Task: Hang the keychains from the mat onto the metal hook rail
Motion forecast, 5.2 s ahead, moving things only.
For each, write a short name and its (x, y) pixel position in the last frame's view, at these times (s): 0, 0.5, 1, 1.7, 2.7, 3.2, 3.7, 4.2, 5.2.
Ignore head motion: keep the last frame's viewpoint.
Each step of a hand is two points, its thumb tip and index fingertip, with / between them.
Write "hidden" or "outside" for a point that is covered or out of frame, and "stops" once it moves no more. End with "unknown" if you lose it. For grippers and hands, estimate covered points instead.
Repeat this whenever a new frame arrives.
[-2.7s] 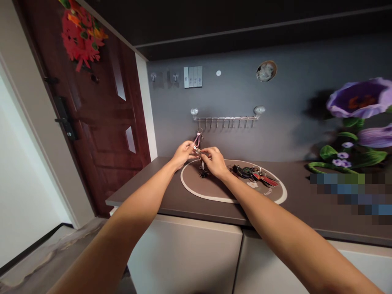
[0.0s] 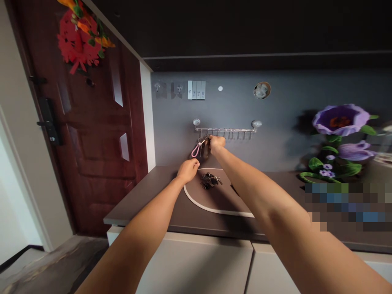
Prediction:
ring of black and silver keys: hidden hidden hidden hidden hidden (208, 178) (205, 176) (206, 173) (216, 155)
left hand: (198, 164)/(200, 166) (199, 165)/(200, 167) (199, 166)/(201, 169) (204, 172)/(203, 173) (205, 188)/(204, 187) (204, 177)/(204, 177) (205, 171)/(203, 171) (206, 170)/(203, 170) (204, 171)/(205, 174)

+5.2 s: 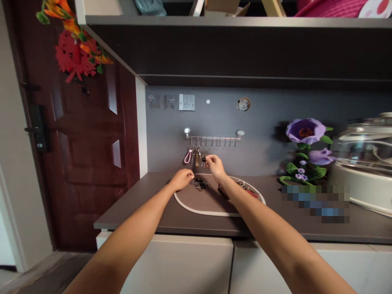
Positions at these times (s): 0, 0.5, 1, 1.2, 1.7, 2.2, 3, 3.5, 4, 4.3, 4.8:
ring of black and silver keys: (204, 161) (202, 150) stops
left hand: (193, 176)/(194, 179) (193, 176)/(194, 179) (193, 176)/(194, 179) (193, 176)/(194, 179) (193, 176)/(194, 179) (194, 178)/(195, 179) (198, 187)/(198, 186) (197, 187)/(197, 188) (196, 179)/(196, 182) (195, 174)/(194, 177) (194, 169)/(193, 171)
right hand: (206, 157)/(206, 159) (205, 145)/(204, 145) (204, 145)/(203, 145) (203, 146)/(203, 146) (203, 149)/(203, 149) (204, 157)/(204, 156) (205, 177)/(204, 174) (205, 177)/(204, 175) (206, 177)/(203, 175) (206, 176)/(203, 175) (203, 175)/(202, 175)

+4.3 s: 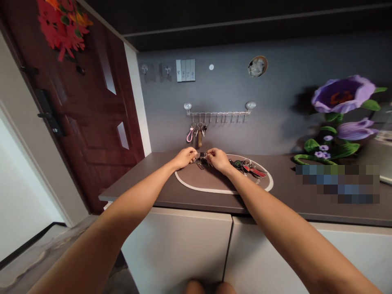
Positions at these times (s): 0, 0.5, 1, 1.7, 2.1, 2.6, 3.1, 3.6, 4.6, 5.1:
ring of black-headed keys: (203, 157) (202, 158) (201, 158) (204, 157) (206, 154) (210, 150) (211, 133) (211, 127) stops
right hand: (209, 155)/(206, 154) (206, 153)/(204, 154) (203, 154)/(203, 155) (207, 148)/(207, 151) (208, 146)/(208, 150) (211, 144)/(212, 148) (213, 127)/(213, 130) (214, 120)/(214, 120) (213, 127)/(211, 127) (211, 136)/(211, 132)

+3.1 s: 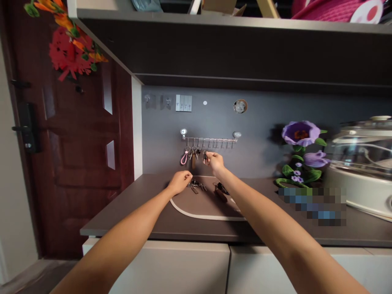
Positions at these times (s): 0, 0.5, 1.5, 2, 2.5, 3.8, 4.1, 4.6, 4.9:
small ring of silver keys: hidden hidden hidden hidden hidden (197, 185) (200, 183) (202, 183) (204, 180)
left hand: (191, 176)/(193, 180) (190, 175)/(192, 179) (188, 174)/(189, 177) (188, 170)/(191, 172) (190, 175)/(189, 176) (192, 175)/(192, 176) (195, 175)/(194, 175) (199, 174)/(197, 174) (200, 175)/(198, 174)
right hand: (206, 152)/(206, 154) (207, 145)/(207, 145) (205, 151)/(204, 151) (204, 159)/(203, 156) (203, 176)/(200, 175) (201, 181)/(199, 183) (200, 178)/(198, 179) (200, 176)/(199, 179) (202, 174)/(202, 176)

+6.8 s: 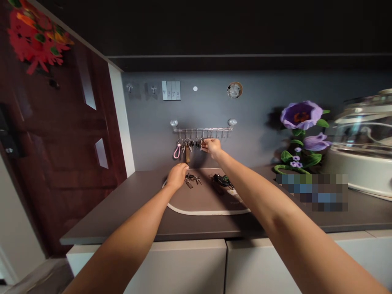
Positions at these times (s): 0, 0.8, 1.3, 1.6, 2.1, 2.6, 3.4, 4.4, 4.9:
bunch of silver keys: (197, 180) (197, 180) (197, 180) (197, 180) (197, 180) (197, 179) (192, 172) (199, 170) (207, 158)
left hand: (187, 167)/(189, 171) (187, 167)/(190, 169) (187, 169)/(189, 169) (191, 172)/(193, 172) (196, 177)/(196, 178) (195, 174)/(194, 176) (190, 164)/(192, 166) (193, 165)/(194, 168) (196, 169)/(198, 171)
right hand: (205, 140)/(204, 140) (203, 152)/(204, 149) (199, 164)/(199, 162) (201, 171)/(199, 169) (203, 175)/(199, 174) (202, 177)/(198, 177) (194, 172)/(194, 169) (199, 163)/(201, 165) (209, 153)/(208, 156)

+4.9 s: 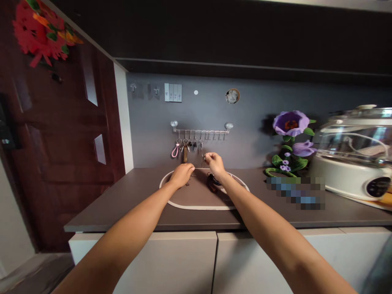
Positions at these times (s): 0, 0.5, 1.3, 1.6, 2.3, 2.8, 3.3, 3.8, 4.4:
bunch of silver keys: (204, 158) (209, 147) stops
left hand: (193, 168)/(195, 170) (195, 171)/(195, 174) (194, 171)/(194, 174) (193, 170)/(193, 174) (191, 169)/(192, 173) (186, 167)/(188, 169) (185, 169)/(186, 170) (188, 174)/(184, 175) (187, 173)/(187, 175)
right hand: (205, 154)/(205, 156) (211, 142)/(210, 143) (208, 139)/(207, 140) (208, 141)/(208, 142) (207, 145)/(206, 145) (204, 150)/(203, 148) (197, 168)/(195, 168) (196, 174)/(193, 175) (196, 175)/(193, 176)

